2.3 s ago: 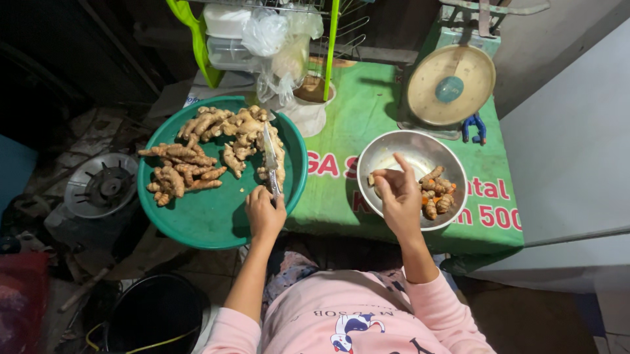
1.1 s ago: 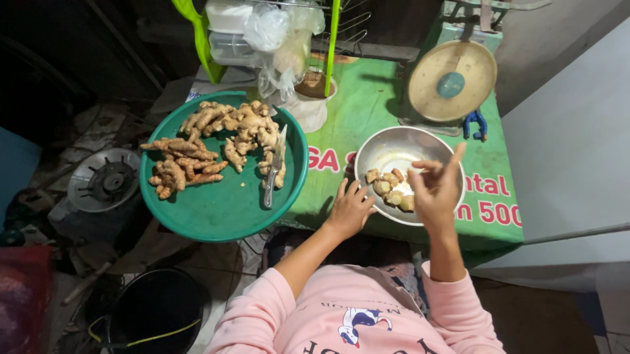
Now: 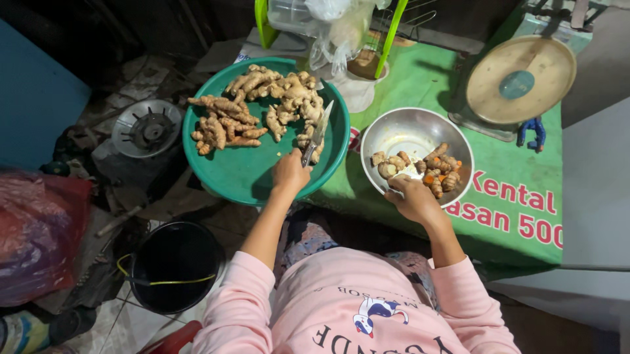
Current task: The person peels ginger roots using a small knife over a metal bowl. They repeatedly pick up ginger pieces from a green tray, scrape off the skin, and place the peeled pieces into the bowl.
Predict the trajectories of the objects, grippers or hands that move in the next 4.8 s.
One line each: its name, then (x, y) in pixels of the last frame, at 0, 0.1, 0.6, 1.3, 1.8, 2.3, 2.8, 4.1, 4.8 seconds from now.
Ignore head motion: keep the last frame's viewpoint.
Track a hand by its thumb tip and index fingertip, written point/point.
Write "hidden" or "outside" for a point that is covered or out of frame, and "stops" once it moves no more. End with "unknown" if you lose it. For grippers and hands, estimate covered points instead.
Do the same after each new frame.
small kitchen knife: (317, 135) (317, 135) (304, 160) (297, 143) (297, 139) (381, 156) (406, 158) (392, 160) (396, 163)
left hand: (311, 168)/(298, 158) (309, 169)/(298, 160) (307, 164)/(303, 158) (310, 168)/(296, 161) (303, 162)/(296, 158) (374, 190)/(373, 172) (389, 204)/(392, 193) (387, 199)/(381, 198) (324, 164)/(321, 147)
right hand: (387, 195)/(388, 183) (387, 196)/(387, 183) (383, 201)/(384, 188) (370, 202)/(375, 176) (398, 182)/(403, 163) (374, 172)/(373, 161) (408, 172)/(415, 154) (405, 178)/(404, 161) (349, 175)/(348, 155)

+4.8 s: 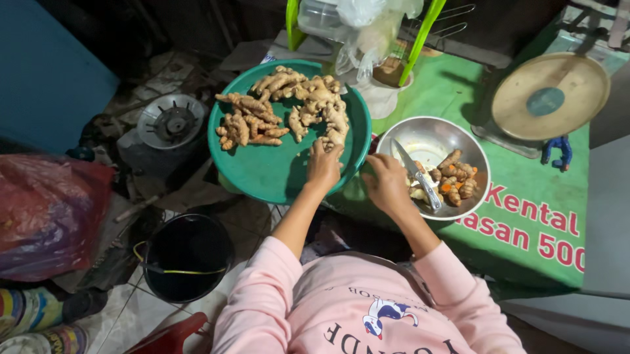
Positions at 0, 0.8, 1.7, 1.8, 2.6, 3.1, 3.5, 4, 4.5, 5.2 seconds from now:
small kitchen knife: (416, 174) (416, 174) (416, 174) (416, 169) (437, 162) (428, 173) (449, 186) (436, 210) (409, 200) (417, 194)
large pale ginger root: (335, 126) (305, 139) (307, 149) (305, 148) (323, 142) stops
small ginger piece: hidden hidden hidden hidden (413, 168) (404, 181) (400, 172) (410, 184) (403, 183) (403, 179)
left hand: (343, 166)/(341, 149) (327, 171)/(311, 155) (329, 183)/(304, 149) (328, 181)/(302, 147) (404, 176)/(415, 170) (388, 189)/(402, 180) (396, 172)/(401, 161) (403, 181)/(406, 172) (394, 177)/(400, 166) (400, 187)/(399, 170)
right hand: (367, 178)/(367, 158) (350, 184)/(341, 165) (406, 175)/(412, 156) (420, 180)/(433, 162) (431, 177)/(442, 162) (424, 187)/(432, 173) (439, 180)/(436, 179) (438, 191)/(434, 173) (407, 206)/(415, 177) (414, 203)/(419, 177)

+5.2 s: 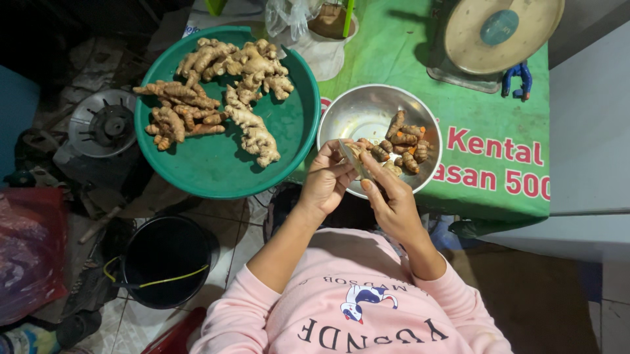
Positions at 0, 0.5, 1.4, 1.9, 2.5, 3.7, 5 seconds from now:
small kitchen knife: (364, 172) (361, 169) (367, 166) (365, 169) (368, 167) (383, 173) (366, 173)
left hand: (351, 162)/(347, 145) (351, 160)/(343, 145) (354, 164)/(347, 145) (356, 160)/(348, 146) (356, 160)/(349, 145) (356, 161)/(353, 144) (359, 163)/(359, 152)
right hand: (364, 181)/(364, 153) (364, 183)/(364, 156) (371, 179)/(366, 157) (370, 183)/(366, 159) (373, 182)/(370, 153) (394, 164)/(384, 158) (371, 186)/(368, 162)

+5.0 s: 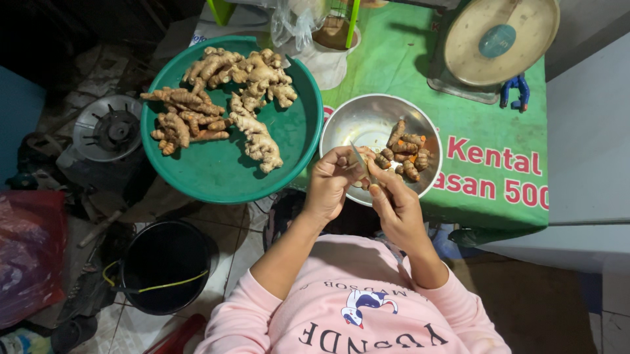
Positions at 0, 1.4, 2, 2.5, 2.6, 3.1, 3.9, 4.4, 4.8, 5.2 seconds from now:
small kitchen knife: (369, 177) (378, 171) (400, 159) (377, 172) (375, 172) (371, 174) (377, 173) (384, 178) (397, 171) (376, 173)
left hand: (362, 167)/(362, 157) (367, 165)/(364, 151) (358, 156)/(363, 144) (362, 164)/(361, 145) (362, 166)/(362, 146) (363, 166)/(365, 150) (366, 165)/(367, 151) (366, 161)/(363, 146) stops
right hand: (373, 190)/(371, 167) (380, 172)/(374, 164) (403, 160)/(392, 152) (376, 180)/(381, 151) (375, 183)/(377, 154) (373, 184)/(374, 160) (379, 179)/(374, 158) (395, 172)/(380, 160) (399, 163)/(398, 159) (381, 185)/(383, 154)

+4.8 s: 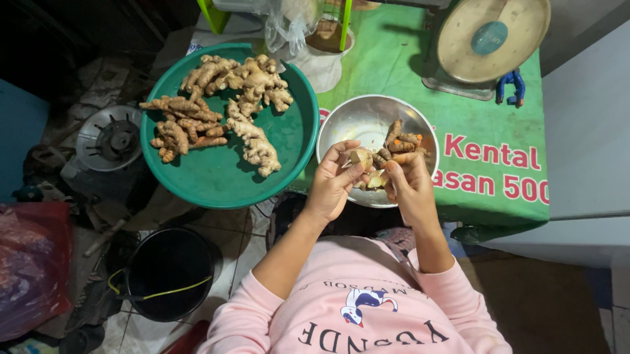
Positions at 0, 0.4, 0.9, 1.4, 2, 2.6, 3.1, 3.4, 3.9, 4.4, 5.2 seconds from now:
small kitchen knife: (392, 171) (370, 174) (367, 172) (365, 167) (365, 168) (367, 166) (369, 167) (368, 164) (373, 161) (368, 166) (370, 167)
left hand: (358, 165)/(358, 148) (359, 171)/(360, 146) (359, 173)/(363, 148) (358, 170)/(364, 146) (359, 168)/(363, 149) (361, 169)/(367, 149) (362, 169)/(369, 148) (363, 168)/(368, 148) (368, 167)/(373, 143) (363, 171)/(367, 149) (364, 171)/(371, 149)
right hand: (393, 163)/(392, 159) (375, 185)/(375, 155) (371, 184)/(370, 156) (371, 181)/(370, 157) (369, 178)/(367, 155) (374, 179)/(372, 154) (373, 178)/(370, 155) (372, 176)/(370, 156) (378, 172)/(373, 157) (373, 180)/(373, 159) (377, 182)/(373, 158)

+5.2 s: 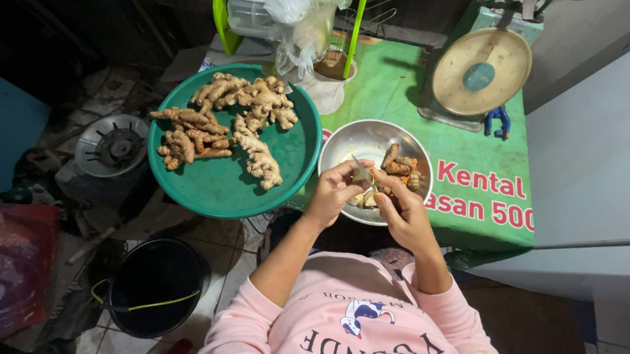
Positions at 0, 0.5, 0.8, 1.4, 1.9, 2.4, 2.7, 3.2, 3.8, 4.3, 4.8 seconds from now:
small kitchen knife: (371, 182) (372, 179) (371, 180) (368, 179) (367, 175) (367, 174) (366, 174) (377, 177) (374, 175) (379, 175) (397, 179)
small ginger piece: (361, 176) (363, 177) (363, 174) (363, 171) (363, 170) (364, 170) (362, 169) (364, 168) (364, 167) (370, 169) (389, 173)
left hand: (365, 186)/(372, 165) (368, 189)/(374, 168) (358, 183)/(363, 159) (358, 179)/(362, 157) (361, 179)/(363, 156) (358, 175)/(364, 156) (361, 176)/(363, 159) (362, 177)/(366, 156) (364, 174)/(368, 158) (370, 177)/(375, 160) (387, 178)/(395, 164)
right hand: (377, 196)/(374, 173) (380, 192)/(373, 178) (376, 193)/(374, 169) (373, 194)/(374, 166) (371, 190)/(373, 168) (371, 189)/(373, 168) (370, 185)/(369, 167) (383, 182)/(375, 170) (377, 188)/(376, 167) (382, 188)/(382, 164) (399, 189)/(402, 168)

